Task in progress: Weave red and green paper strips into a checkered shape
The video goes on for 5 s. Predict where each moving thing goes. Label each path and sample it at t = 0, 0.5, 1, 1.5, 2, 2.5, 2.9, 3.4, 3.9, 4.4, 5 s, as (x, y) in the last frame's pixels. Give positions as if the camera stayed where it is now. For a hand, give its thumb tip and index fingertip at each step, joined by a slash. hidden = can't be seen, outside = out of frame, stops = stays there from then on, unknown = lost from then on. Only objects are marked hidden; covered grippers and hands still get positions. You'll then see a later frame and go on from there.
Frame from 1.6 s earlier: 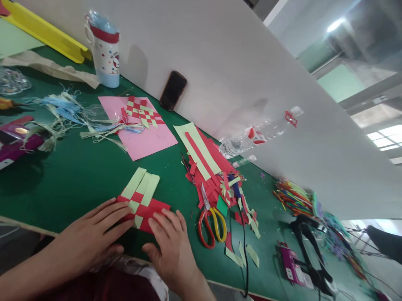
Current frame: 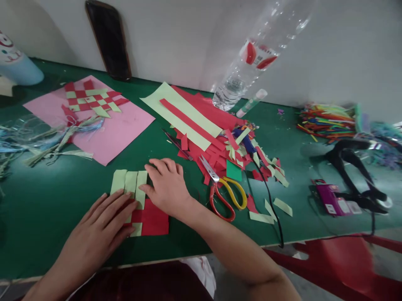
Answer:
red and green woven paper piece: (136, 207) (130, 204) (133, 205) (133, 206) (132, 206) (132, 206) (136, 205) (134, 206) (121, 221) (121, 223) (115, 226)
left hand: (129, 224)/(136, 204) (128, 221)/(133, 202) (132, 223)/(135, 207) (132, 221)/(136, 207) (133, 222)/(134, 208) (136, 229)/(134, 207) (136, 229)/(135, 209) (141, 247)/(145, 227) (112, 254)/(121, 238) (113, 249)/(123, 237) (103, 254)/(107, 241)
right hand: (139, 184)/(143, 170) (143, 221)/(138, 229) (141, 191)/(129, 181) (141, 186)/(135, 177) (143, 187)/(135, 177) (139, 186)/(133, 173) (149, 183)/(143, 169) (155, 231)/(151, 226) (142, 255)/(136, 242) (132, 215)/(125, 206) (128, 194)/(115, 187)

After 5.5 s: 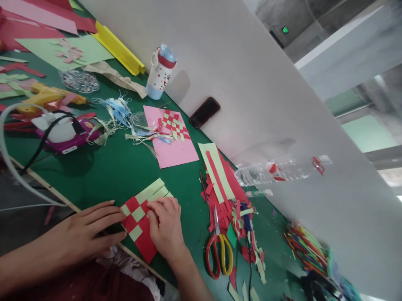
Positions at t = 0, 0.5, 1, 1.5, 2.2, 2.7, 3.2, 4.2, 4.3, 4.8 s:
left hand: (106, 230)/(129, 234) (134, 227)/(144, 217) (144, 222)/(152, 207) (144, 232)/(151, 215) outside/(163, 263) (143, 299)/(161, 260) (112, 230)/(126, 229) (116, 219)/(134, 214) (117, 218)/(134, 212) (135, 234)/(139, 235)
right hand: (151, 212)/(146, 208) (155, 188)/(153, 176) (147, 187)/(147, 174) (148, 186)/(146, 174) (148, 202)/(146, 192) (136, 227)/(136, 234) (158, 207)/(155, 194) (160, 192)/(162, 193) (159, 192)/(163, 192) (152, 222)/(149, 207)

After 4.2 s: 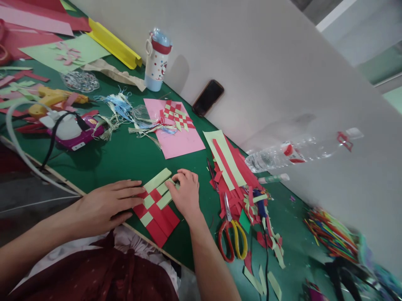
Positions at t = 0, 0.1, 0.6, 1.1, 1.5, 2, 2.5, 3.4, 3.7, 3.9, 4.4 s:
left hand: (129, 208)/(144, 202) (129, 206)/(144, 200) (147, 221)/(151, 221) (143, 220)/(151, 215) (142, 217)/(156, 206) (139, 216)/(154, 191) (145, 219)/(155, 196) (155, 258)/(176, 225) (153, 264)/(175, 225) (152, 266)/(173, 225) (152, 281)/(173, 243)
right hand: (168, 182)/(170, 183) (167, 182)/(171, 182) (162, 210)/(158, 196) (172, 212)/(174, 199) (168, 226)/(169, 212) (153, 236)/(165, 210) (155, 235)/(164, 212) (153, 176)/(153, 162) stops

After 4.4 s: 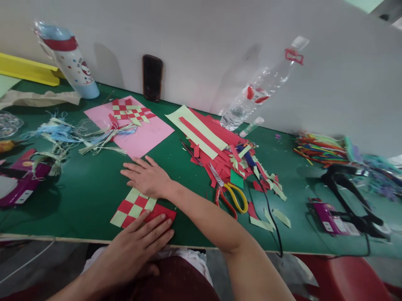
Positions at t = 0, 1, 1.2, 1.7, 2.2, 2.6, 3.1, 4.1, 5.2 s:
red and green woven paper piece: (141, 210) (143, 206) (144, 207) (144, 207) (144, 206) (143, 206) (144, 207) (145, 207) (149, 203)
left hand: (165, 275)/(174, 233) (135, 233)/(141, 198) (135, 233)/(141, 198) (129, 246)/(136, 222) (130, 242)/(145, 225) (129, 241)/(144, 223) (131, 245)/(144, 225) (131, 241)/(144, 224) (150, 232)/(163, 208)

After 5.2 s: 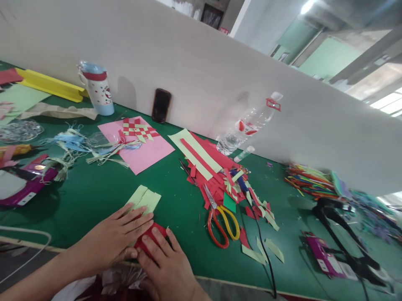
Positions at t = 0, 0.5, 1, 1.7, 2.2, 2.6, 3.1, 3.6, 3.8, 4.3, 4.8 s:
red and green woven paper piece: (141, 218) (140, 220) (137, 223) (136, 221) (134, 223) (133, 225) (138, 224) (136, 238) (134, 242) (136, 233) (110, 207)
left hand: (138, 250)/(154, 225) (137, 257)/(152, 222) (112, 262)/(122, 226) (103, 260)/(116, 233) (100, 267)/(114, 241) (101, 264)/(114, 242) (130, 253)/(139, 241) (133, 259)/(142, 244) (126, 254)/(144, 241) (123, 247)/(141, 237) (114, 205)/(118, 200)
right hand: (138, 283)/(134, 251) (136, 288)/(134, 250) (137, 288)/(134, 250) (137, 285)/(134, 249) (142, 286)/(138, 248) (150, 269)/(150, 237) (145, 281)/(145, 244) (155, 268)/(146, 263) (155, 273)/(144, 268) (158, 245)/(151, 231) (151, 223)/(152, 210)

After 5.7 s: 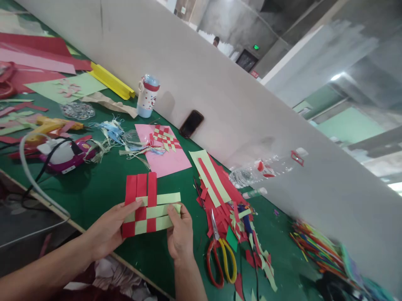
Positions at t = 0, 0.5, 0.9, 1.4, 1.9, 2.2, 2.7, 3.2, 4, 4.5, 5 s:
red and green woven paper piece: (147, 207) (146, 205) (146, 205) (134, 181) (148, 211) (145, 209) (148, 214) stops
left hand: (146, 200)/(151, 198) (141, 193)/(149, 195) (142, 195)/(148, 195) (128, 181)/(137, 183) (133, 239)/(149, 214) (113, 241)/(131, 227) (125, 231)/(140, 224) (133, 222)/(143, 207) (143, 218)/(145, 204) (139, 226)/(149, 217) (137, 235)/(151, 223)
right hand: (169, 204)/(170, 205) (167, 202)/(169, 204) (167, 201)/(169, 204) (188, 205)/(189, 197) (179, 230)/(180, 217) (137, 251)/(138, 234) (161, 220)/(156, 212) (143, 191)/(146, 181) (145, 187)/(149, 175) (158, 221)/(162, 215) (160, 222)/(163, 214)

